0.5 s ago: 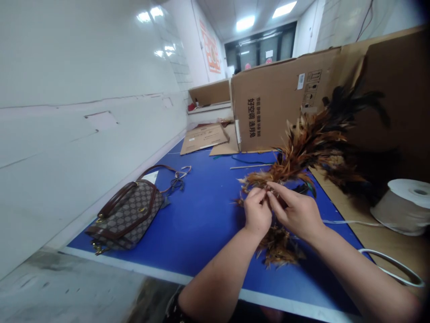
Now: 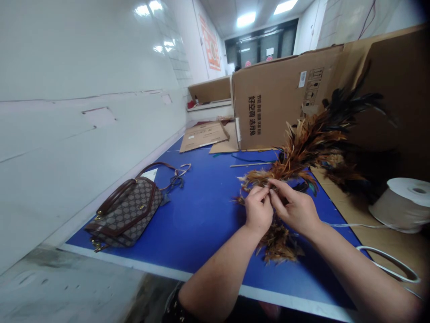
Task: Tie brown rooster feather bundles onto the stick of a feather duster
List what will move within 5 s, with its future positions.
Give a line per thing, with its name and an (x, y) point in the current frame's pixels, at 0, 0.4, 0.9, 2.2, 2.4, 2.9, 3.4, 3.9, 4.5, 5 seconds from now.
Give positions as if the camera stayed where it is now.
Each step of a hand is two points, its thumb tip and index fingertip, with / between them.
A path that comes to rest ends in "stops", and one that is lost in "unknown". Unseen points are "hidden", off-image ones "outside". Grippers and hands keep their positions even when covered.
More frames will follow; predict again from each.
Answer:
brown and black feather duster: (314, 137) (316, 148) (315, 146) (323, 145) (326, 152) (316, 138) (326, 152) (328, 156) (318, 148) (317, 148)
left hand: (269, 192)/(278, 192) (272, 194)/(280, 192) (274, 194)/(267, 184) (276, 195)/(274, 193) (279, 197)/(276, 194) (279, 193)/(273, 194) (280, 197)/(276, 199) (281, 200)/(279, 199) (279, 196)/(275, 194) (278, 196)/(274, 192)
right hand: (273, 195)/(270, 183) (274, 196)/(272, 193) (282, 200)/(282, 199) (281, 201)/(276, 190) (281, 199)/(275, 193) (289, 193)/(292, 188) (282, 200)/(274, 189) (282, 196)/(281, 195) (291, 196)/(290, 193) (287, 204)/(286, 197)

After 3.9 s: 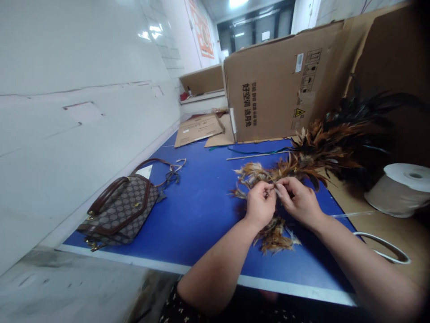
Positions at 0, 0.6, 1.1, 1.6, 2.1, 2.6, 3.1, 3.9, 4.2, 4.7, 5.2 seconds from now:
brown and black feather duster: (325, 144) (315, 135) (314, 136) (314, 137) (309, 148) (314, 150) (324, 157) (333, 195) (330, 187) (326, 174) (328, 169)
left hand: (278, 190)/(276, 190) (276, 187)/(271, 185) (274, 187)/(271, 183) (276, 188)/(273, 185) (276, 193)/(269, 186) (278, 195)/(279, 191) (282, 193)/(280, 198) (286, 205)/(284, 210) (286, 206)/(284, 212) (286, 203)/(283, 210) (284, 201)/(282, 208)
right hand: (278, 187)/(278, 185) (287, 186)/(287, 184) (284, 195)/(283, 188) (281, 194)/(276, 188) (282, 190)/(278, 189) (284, 188)/(280, 187) (282, 188)/(279, 189) (274, 185)/(269, 187) (266, 187)/(261, 189) (291, 202)/(283, 199) (287, 200)/(288, 203)

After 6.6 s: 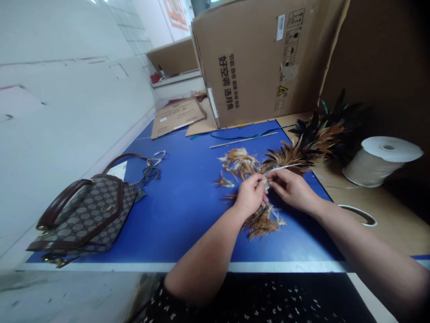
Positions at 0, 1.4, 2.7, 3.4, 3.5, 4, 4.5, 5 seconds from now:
brown and black feather duster: (310, 144) (310, 142) (309, 142) (305, 143) (305, 143) (304, 141) (300, 135) (303, 136)

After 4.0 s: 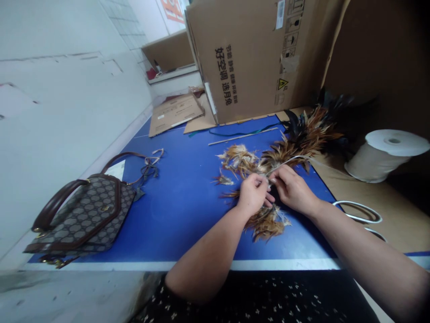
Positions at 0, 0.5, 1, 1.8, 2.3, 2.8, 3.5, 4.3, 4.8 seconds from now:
brown and black feather duster: (306, 136) (301, 129) (304, 130) (301, 127) (303, 105) (353, 127) (336, 114) (304, 93) (275, 75)
left hand: (272, 177)/(266, 182) (268, 174)/(265, 175) (273, 176)/(268, 176) (267, 176)/(265, 176) (263, 171)/(261, 174) (274, 178)/(272, 180) (279, 181)/(269, 176) (265, 172)/(264, 169) (253, 166)/(249, 162)
right hand: (275, 180)/(272, 183) (272, 178)/(269, 174) (273, 176)/(272, 177) (277, 175)/(278, 176) (276, 175)/(276, 184) (280, 177)/(288, 183) (277, 175)/(287, 188) (295, 164)/(286, 164) (287, 191)/(290, 206)

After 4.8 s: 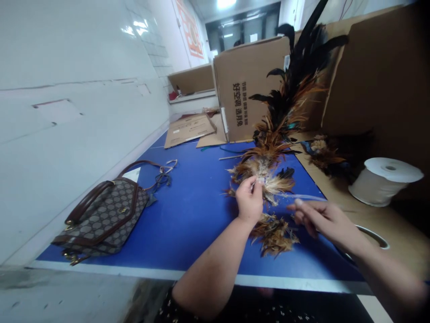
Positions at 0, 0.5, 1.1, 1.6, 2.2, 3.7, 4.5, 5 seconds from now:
brown and black feather duster: (284, 109) (298, 101) (300, 106) (296, 105) (292, 106) (294, 109) (284, 118) (304, 114)
left hand: (262, 181)/(258, 177) (271, 184)/(267, 182) (272, 185)/(268, 183) (271, 184)/(267, 184) (272, 185)/(270, 185) (272, 184)/(268, 185) (270, 183)/(264, 183) (272, 185)/(268, 187)
right hand: (295, 206)/(297, 221) (277, 189)/(277, 185) (281, 182)/(282, 188) (284, 186)/(285, 187) (280, 190)/(280, 185) (279, 196)/(280, 193) (275, 191)/(274, 197) (283, 183)/(281, 187)

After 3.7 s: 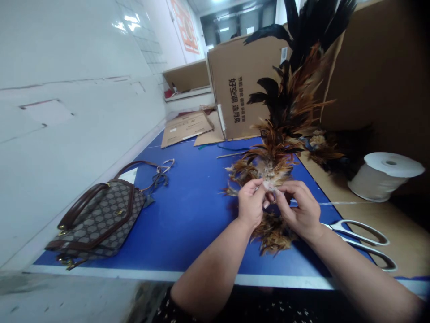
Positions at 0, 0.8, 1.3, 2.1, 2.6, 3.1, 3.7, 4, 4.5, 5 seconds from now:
brown and black feather duster: (292, 103) (281, 113) (302, 108) (290, 103) (308, 107) (302, 117) (290, 118) (271, 129) (294, 124) (300, 119)
left hand: (270, 182)/(266, 183) (268, 181)/(262, 181) (270, 184)/(266, 185) (267, 179)/(256, 176) (272, 184)/(265, 185) stops
right hand: (277, 195)/(278, 191) (273, 189)/(272, 195) (281, 181)/(279, 185) (301, 175)/(298, 172) (280, 184)/(277, 188) (277, 187)/(278, 192) (280, 184)/(279, 188) (281, 184)/(282, 191) (280, 185)/(281, 191) (278, 186)/(279, 191)

